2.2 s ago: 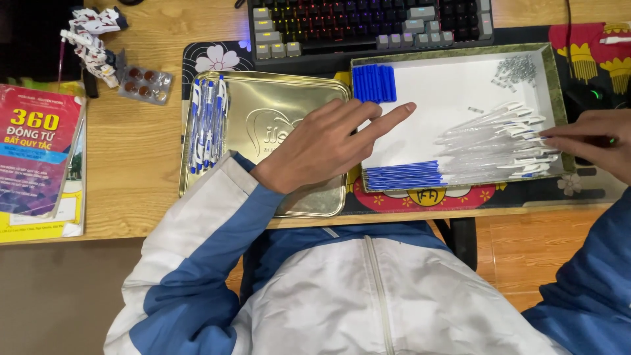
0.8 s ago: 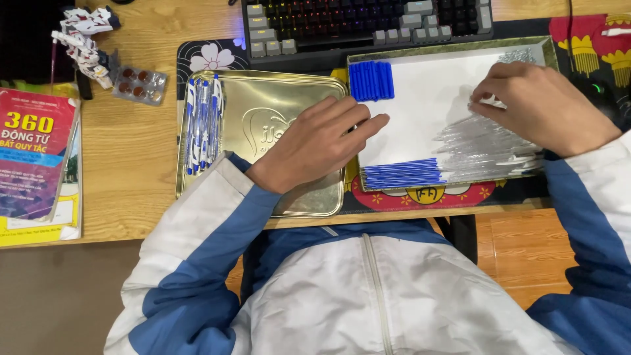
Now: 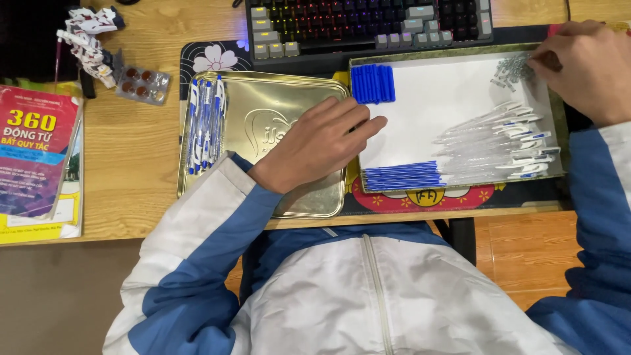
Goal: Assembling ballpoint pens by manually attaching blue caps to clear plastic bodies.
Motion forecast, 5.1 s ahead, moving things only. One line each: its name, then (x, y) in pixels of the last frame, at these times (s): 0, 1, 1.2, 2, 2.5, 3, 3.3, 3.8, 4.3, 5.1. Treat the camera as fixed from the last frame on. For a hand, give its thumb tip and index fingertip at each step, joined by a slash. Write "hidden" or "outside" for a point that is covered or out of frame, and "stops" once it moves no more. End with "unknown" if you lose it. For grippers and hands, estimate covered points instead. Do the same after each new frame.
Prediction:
clear ballpoint pen with white clip: hidden hidden (236, 116) (291, 81) (335, 90) (341, 96) (342, 95) (345, 100) (330, 93) (339, 100)
blue pen plunger cap: hidden hidden hidden (328, 48) (370, 49) (372, 60) (377, 61) (392, 83) (442, 18) (387, 84)
left hand: (361, 127)/(375, 123) (234, 107)/(227, 106) (249, 105)/(236, 108) (313, 75)/(318, 41) (338, 101)/(347, 58) (338, 110)/(349, 70) (338, 104)/(351, 71) (333, 97)/(362, 77) (331, 98)/(340, 75) (338, 105)/(352, 82)
right hand: (533, 58)/(545, 56) (398, 98)/(412, 78) (395, 97)/(410, 83) (360, 127)/(361, 119) (340, 149)/(351, 149) (337, 146)/(351, 150) (348, 137)/(357, 146) (392, 75)/(395, 99) (463, 12)/(458, 20) (385, 84)/(390, 75)

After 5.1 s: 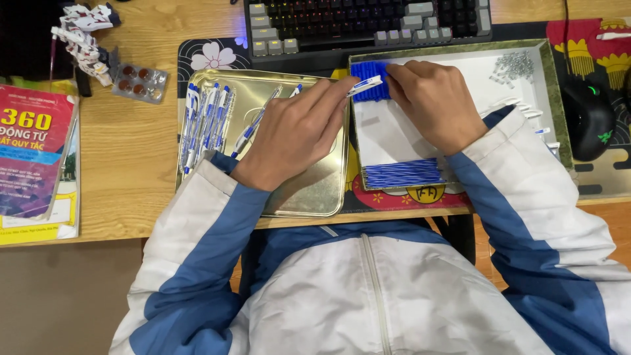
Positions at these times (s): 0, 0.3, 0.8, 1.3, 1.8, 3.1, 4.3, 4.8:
clear ballpoint pen with white clip: (340, 97) (338, 98) (339, 98) (338, 99) (338, 99) (338, 100) (341, 109) (327, 104)
blue ink refill: hidden hidden hidden hidden hidden hidden (390, 95) (418, 90)
left hand: (340, 101)/(353, 78) (341, 103)/(354, 78) (341, 103)/(354, 78) (340, 102)/(353, 79) (340, 103)/(352, 80) (340, 103)/(352, 81) (316, 109)/(384, 97) (321, 108)/(366, 83)
right hand: (386, 81)/(391, 72) (384, 84)/(389, 76) (382, 98)/(384, 72) (383, 105)/(387, 77) (393, 99)/(390, 78) (382, 104)/(385, 73) (393, 107)/(385, 96) (457, 83)/(455, 80)

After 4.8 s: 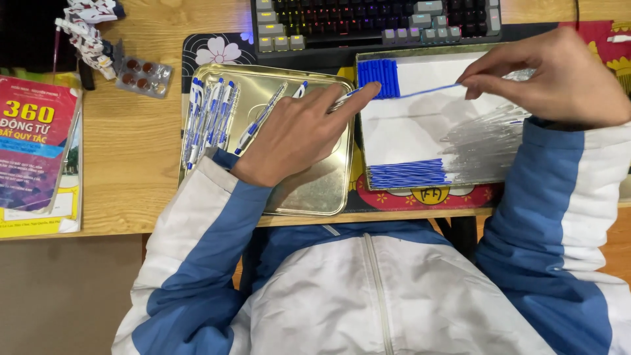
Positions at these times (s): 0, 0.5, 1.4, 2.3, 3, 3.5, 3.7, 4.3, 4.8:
clear ballpoint pen with white clip: (333, 104) (333, 106) (336, 106) (335, 111) (339, 124) (338, 122) (336, 119) (342, 123) (394, 135)
blue ink refill: (426, 92) (399, 149) (403, 158) stops
small metal spring: hidden hidden hidden hidden (380, 118) (415, 96) (493, 63) hidden hidden
left hand: (327, 107)/(373, 84) (330, 109)/(372, 84) (339, 112)/(372, 88) (345, 118)/(378, 93) (358, 113)/(371, 112) (354, 110)/(369, 107) (349, 105)/(364, 104) (331, 110)/(377, 107) (384, 147)/(411, 115)
right hand: (465, 85)/(464, 82) (407, 161)/(390, 150) (450, 72)/(450, 39) (401, 110)/(387, 81) (378, 131)/(369, 116) (424, 105)/(414, 94) (503, 64)/(502, 61) (509, 61)/(508, 46) (413, 135)/(413, 124)

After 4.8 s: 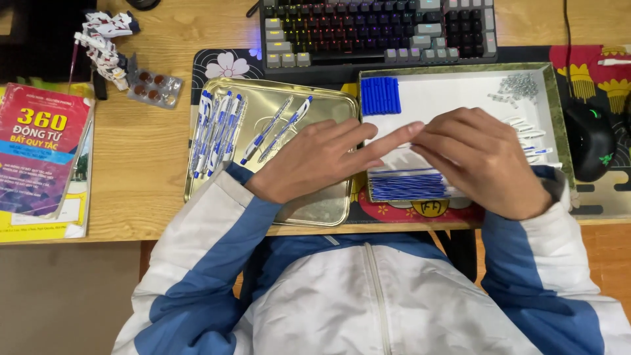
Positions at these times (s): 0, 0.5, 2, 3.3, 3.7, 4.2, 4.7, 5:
clear ballpoint pen with white clip: (396, 148) (497, 163) hidden hidden hidden hidden hidden hidden
clear ballpoint pen with white clip: (286, 128) (286, 128) (291, 131) (294, 107) (335, 102) (353, 100) (355, 100) (358, 102)
blue pen plunger cap: hidden hidden (321, 110) (326, 80) (368, 71) (385, 65) (387, 66) (391, 68)
left hand: (386, 159)/(413, 129) (379, 148)/(407, 115) (308, 131)/(287, 119) (309, 98)/(309, 93) (341, 101)/(357, 72) (364, 95)/(376, 67) (363, 99)/(377, 70) (365, 100)/(379, 72)
right hand: (414, 148)/(414, 137) (547, 162)/(537, 153) (439, 101)/(446, 56) (435, 95)/(444, 50) (435, 96)/(447, 55) (438, 91)/(448, 53) (435, 94)/(446, 57) (435, 96)/(444, 58)

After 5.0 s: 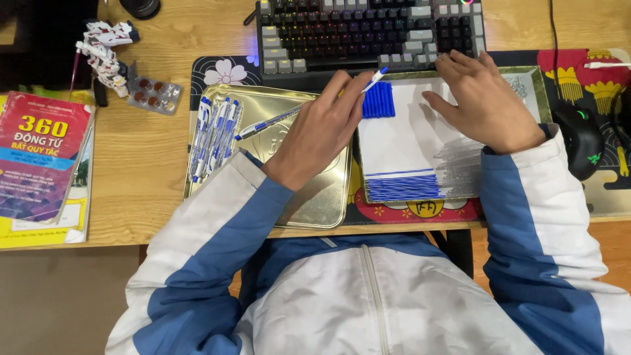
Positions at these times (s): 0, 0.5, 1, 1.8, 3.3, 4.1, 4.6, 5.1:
blue pen plunger cap: (384, 70) (386, 61) (389, 58) (389, 65) (426, 88) (436, 68) (402, 98) (404, 101)
left hand: (360, 102)/(372, 74) (361, 99)/(371, 63) (366, 101)/(374, 63) (349, 116)/(376, 71) (353, 117)/(406, 89) (363, 115)/(402, 92) stops
right hand: (427, 97)/(435, 61) (383, 128)/(377, 125) (368, 138)/(370, 141) (361, 144)/(374, 150) (441, 79)/(444, 82) (438, 71)/(445, 63) (407, 113)/(397, 102) (408, 102)/(406, 87)

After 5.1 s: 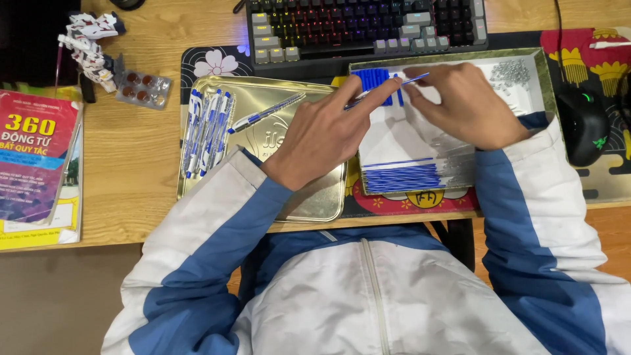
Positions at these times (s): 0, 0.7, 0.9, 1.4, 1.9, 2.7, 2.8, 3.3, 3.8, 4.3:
blue ink refill: (405, 83) (406, 87) (407, 88) (406, 90) (406, 91) (406, 91) (406, 91) (404, 90) (404, 91) (394, 155)
left hand: (355, 108)/(393, 79) (355, 110)/(397, 83) (356, 112)/(396, 85) (355, 112)/(396, 85) (358, 115)/(395, 86) (359, 117)/(395, 88) (359, 116)/(395, 89) (358, 115)/(395, 85) (349, 110)/(384, 87) (348, 110)/(383, 87)
right hand: (405, 90)/(402, 74) (450, 60)/(444, 42) (446, 60)/(443, 40) (416, 97)/(413, 91) (405, 109)/(410, 109) (399, 106)/(406, 102) (396, 102)/(402, 98) (403, 108)/(403, 81) (440, 88)/(434, 87) (405, 151)/(398, 148)

